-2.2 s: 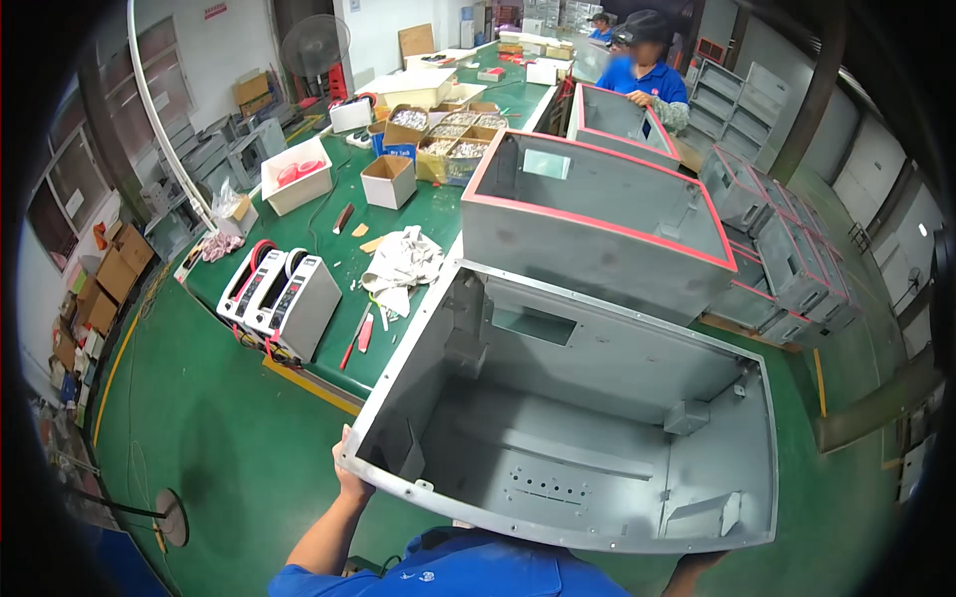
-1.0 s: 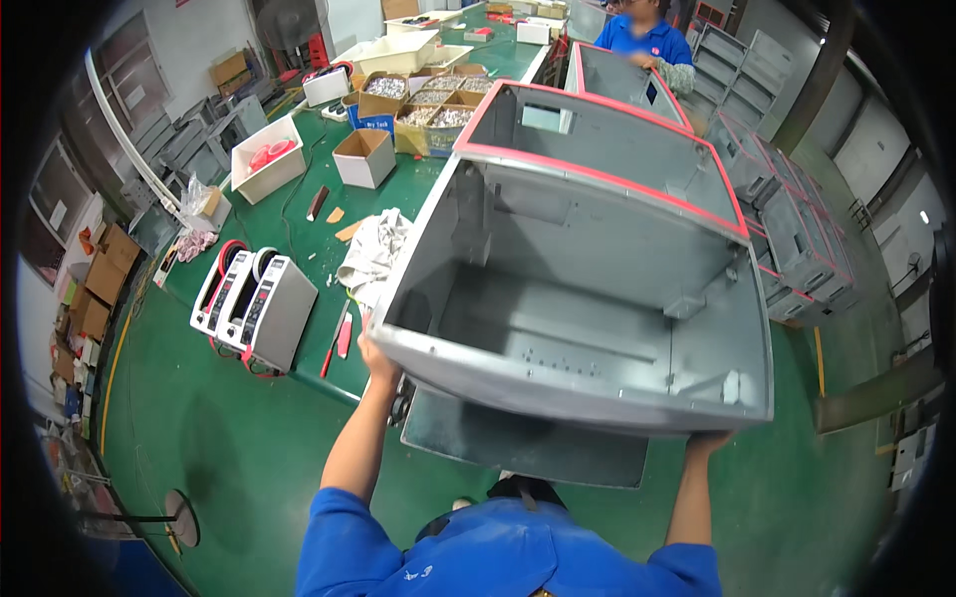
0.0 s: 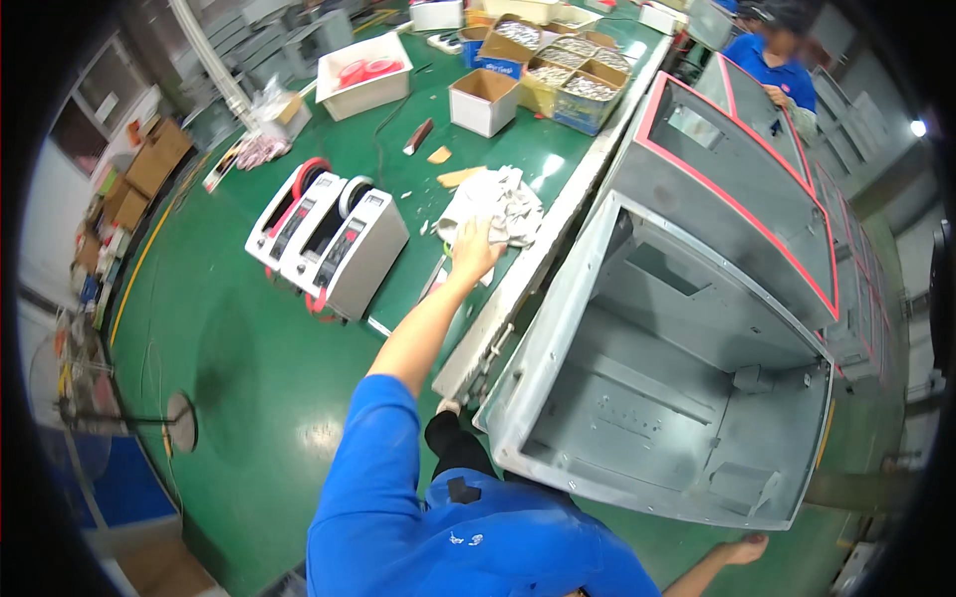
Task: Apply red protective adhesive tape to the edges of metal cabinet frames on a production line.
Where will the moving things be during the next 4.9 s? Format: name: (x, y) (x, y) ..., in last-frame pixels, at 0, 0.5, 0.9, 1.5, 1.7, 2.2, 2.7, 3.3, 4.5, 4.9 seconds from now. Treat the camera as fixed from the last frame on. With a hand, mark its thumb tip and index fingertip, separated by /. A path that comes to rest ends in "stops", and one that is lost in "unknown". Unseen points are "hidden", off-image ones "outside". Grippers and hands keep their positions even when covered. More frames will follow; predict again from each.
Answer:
white cloth rag: (493, 209) (497, 147) (498, 107) (670, 226) (808, 334) (805, 325) (817, 416) (625, 501) (460, 262) (526, 286)
left hand: (501, 251)/(489, 215) (498, 120)/(508, 108) (463, 97)/(472, 63) (570, 299)/(594, 270) (583, 324)/(609, 298) (570, 320)/(606, 301) (555, 316)/(590, 301) (550, 300)/(576, 277) (422, 520)/(445, 520) (401, 450)/(415, 434)
right hand: (762, 541)/(766, 532) (714, 299)/(740, 261) (518, 107)/(512, 101) (689, 252)/(703, 227) (801, 341)/(816, 327) (797, 326)/(805, 314) (813, 423)/(822, 404) (605, 519)/(631, 493) (440, 246)/(457, 232) (531, 271)/(549, 265)

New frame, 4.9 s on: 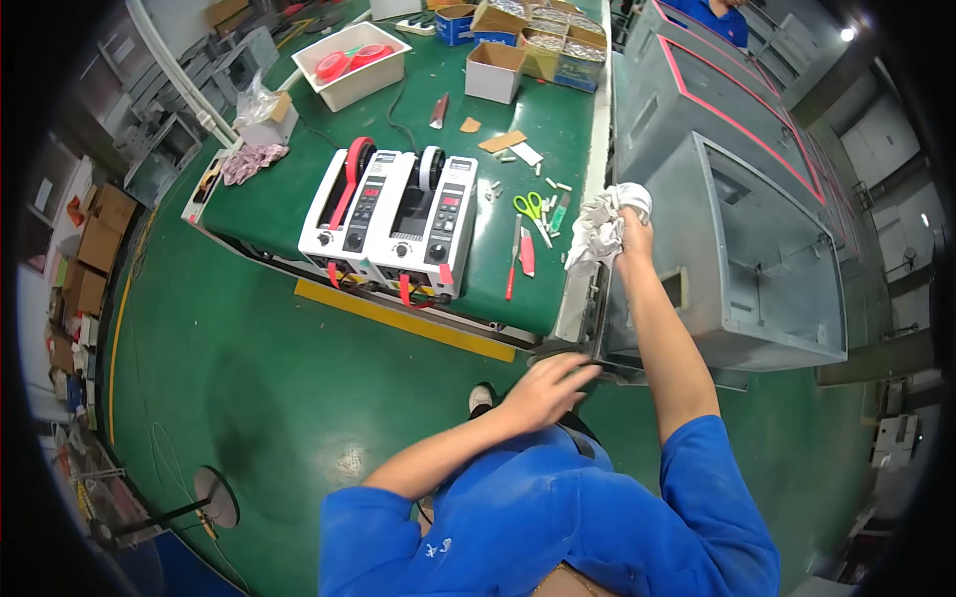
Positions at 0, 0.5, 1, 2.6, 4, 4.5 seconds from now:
white cloth rag: (605, 224) (570, 171) (570, 171) (570, 171) hidden hidden
red adhesive tape strip: hidden hidden hidden (686, 392) (798, 339) (791, 342)
left hand: (580, 399)/(597, 373) (443, 381)/(443, 369) (396, 296)/(391, 288) (510, 374)/(509, 366) (664, 282)/(658, 287) (649, 282)/(647, 284)
right hand: (617, 206)/(623, 201) (606, 146)/(620, 147) (535, 338)/(529, 333) (796, 404)/(800, 401) (843, 349)/(842, 351) (841, 355)/(840, 355)

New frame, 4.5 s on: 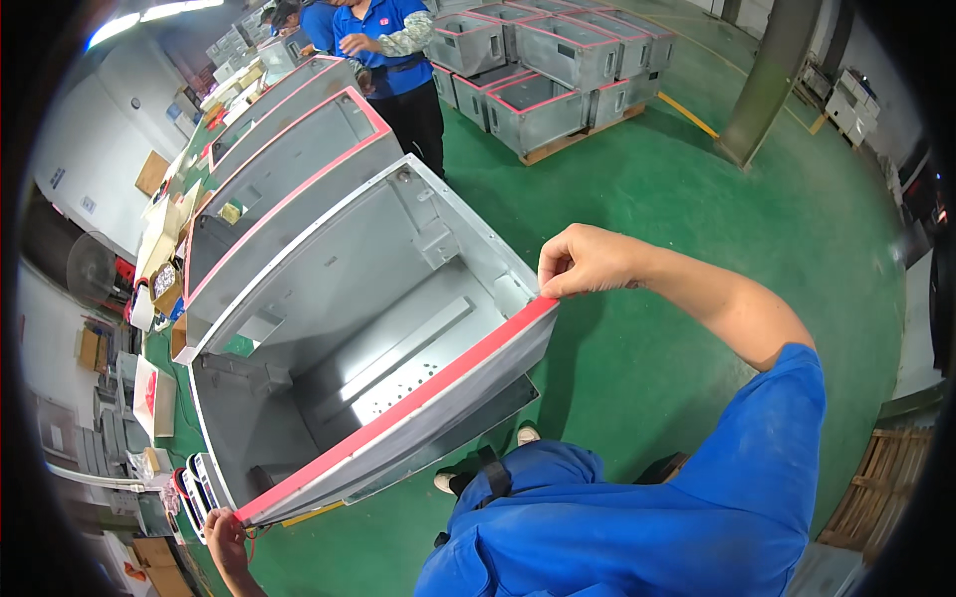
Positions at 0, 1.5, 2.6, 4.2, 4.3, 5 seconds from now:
red adhesive tape strip: (396, 413) (405, 412) (393, 423) (369, 436) (370, 435) (363, 441)
left hand: (223, 513)/(221, 517) (223, 518)/(223, 519) (229, 517)/(228, 522) (240, 515)/(237, 519) stops
right hand: (549, 296)/(555, 292) (553, 296)/(555, 292) (548, 286)/(554, 277) (491, 384)/(461, 337) (491, 384)/(462, 336) (428, 435)/(385, 398)

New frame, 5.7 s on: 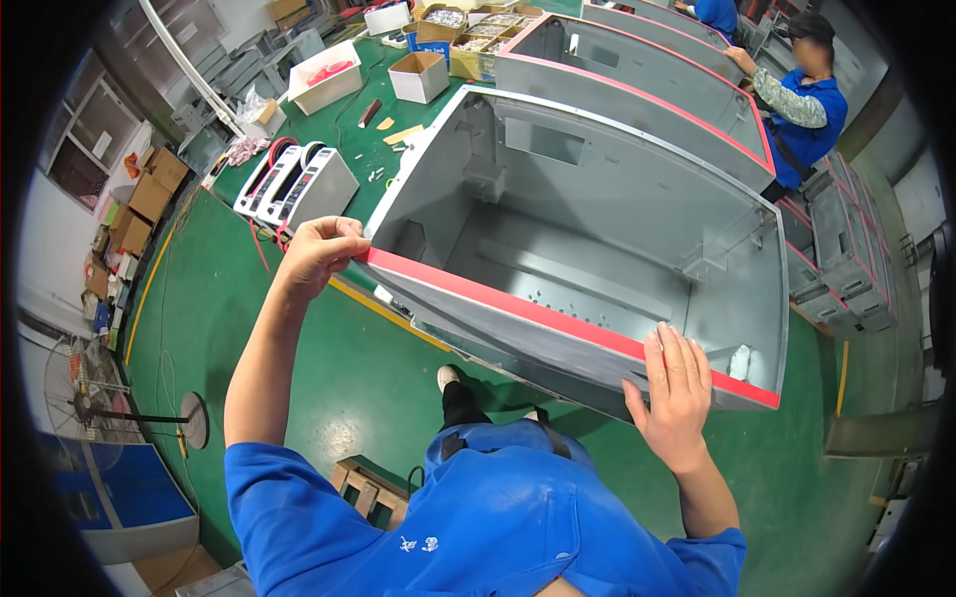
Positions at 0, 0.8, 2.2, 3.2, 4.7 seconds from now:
left hand: (364, 243)/(351, 243) (368, 248)/(349, 249) (375, 249)/(362, 250) (378, 250)/(370, 251) (382, 214)/(423, 214)
right hand: (635, 381)/(653, 335) (592, 369)/(607, 319) (504, 338)/(501, 281) unknown

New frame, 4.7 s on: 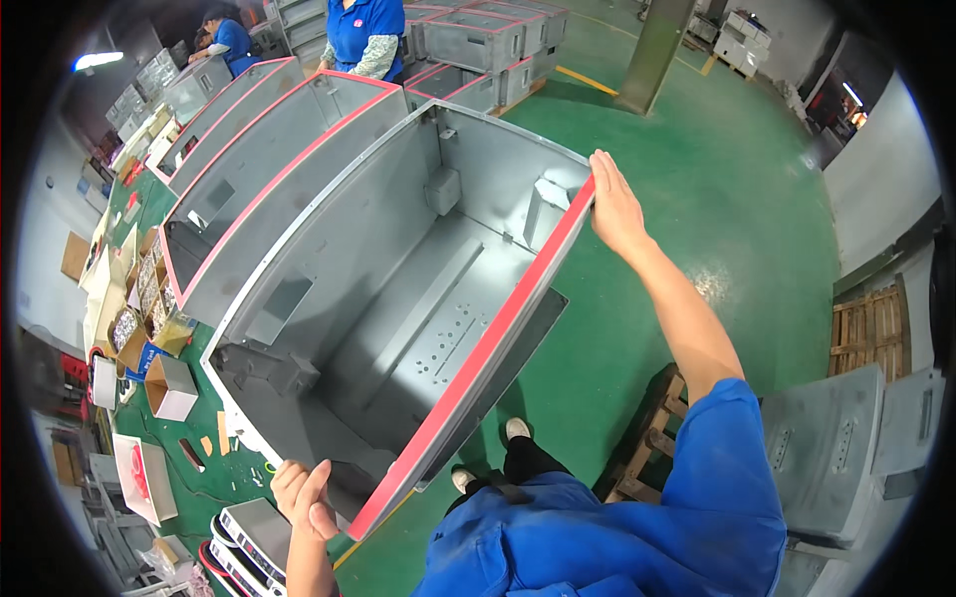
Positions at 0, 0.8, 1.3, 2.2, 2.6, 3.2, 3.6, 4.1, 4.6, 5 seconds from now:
gray metal cabinet frame: (403, 321) (451, 307) (442, 296) (554, 290) (472, 296) (406, 307) stops
red adhesive tape strip: (481, 355) (571, 323) (557, 277) (604, 176) (428, 174) (313, 206) stops
red adhesive tape strip: outside outside outside outside outside outside outside outside outside (481, 449)
left hand: (319, 504)/(324, 463) (380, 480)/(366, 415) (382, 468)/(366, 428) (456, 343)/(460, 319) (475, 419)/(465, 384) (375, 503)/(357, 495) outside outside (410, 596)/(401, 591) (374, 564)/(365, 562)
right hand: (606, 201)/(595, 161) (538, 532)/(526, 518) (490, 452)/(470, 436) (672, 365)/(655, 362) (652, 274)/(642, 275) (490, 335)/(487, 335) (494, 440)/(491, 438) (399, 595)/(376, 589) (447, 544)/(449, 534) (607, 264)/(594, 255)

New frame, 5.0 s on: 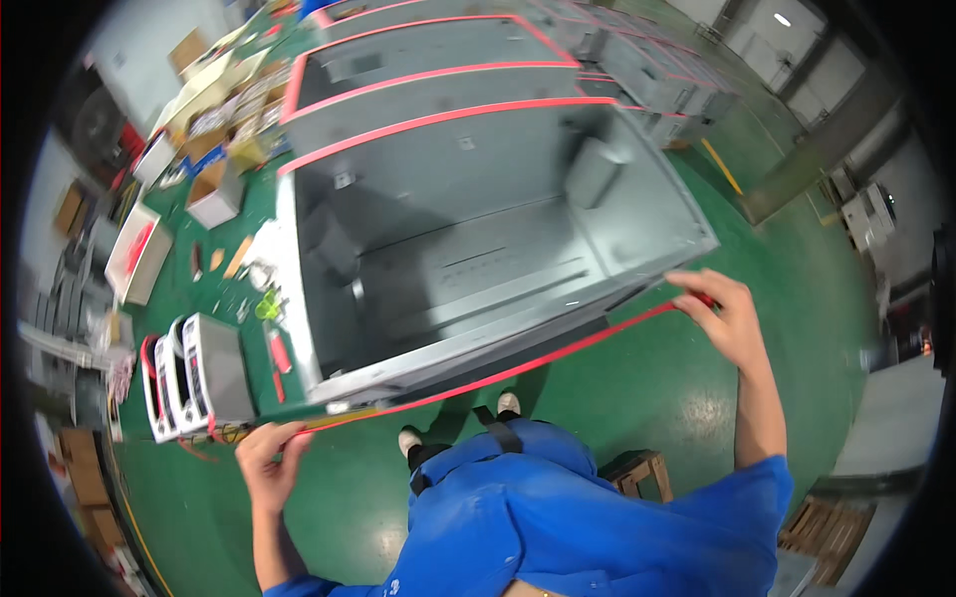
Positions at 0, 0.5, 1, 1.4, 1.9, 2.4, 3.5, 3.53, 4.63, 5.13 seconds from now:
red adhesive tape strip: (500, 376) (655, 249) (655, 249) (651, 256) (655, 275) (652, 273) (640, 275) (640, 276) (633, 278) (617, 285)
left hand: (308, 434)/(300, 427) (290, 382)/(288, 388) (263, 370)/(262, 374) (261, 375)/(263, 386) (273, 388)/(284, 391) (273, 384)/(276, 387) (256, 386)/(257, 390) (256, 386)/(257, 390) (268, 386)/(265, 388) (279, 386)/(274, 391)
right hand: (684, 300)/(678, 287) (716, 222)/(717, 219) (713, 222)/(710, 222) (708, 224)/(708, 226) (700, 241)/(702, 241) (704, 242)/(704, 241) (707, 242)/(707, 242) (706, 242)/(707, 242) (704, 235)/(697, 237) (707, 233)/(701, 236)

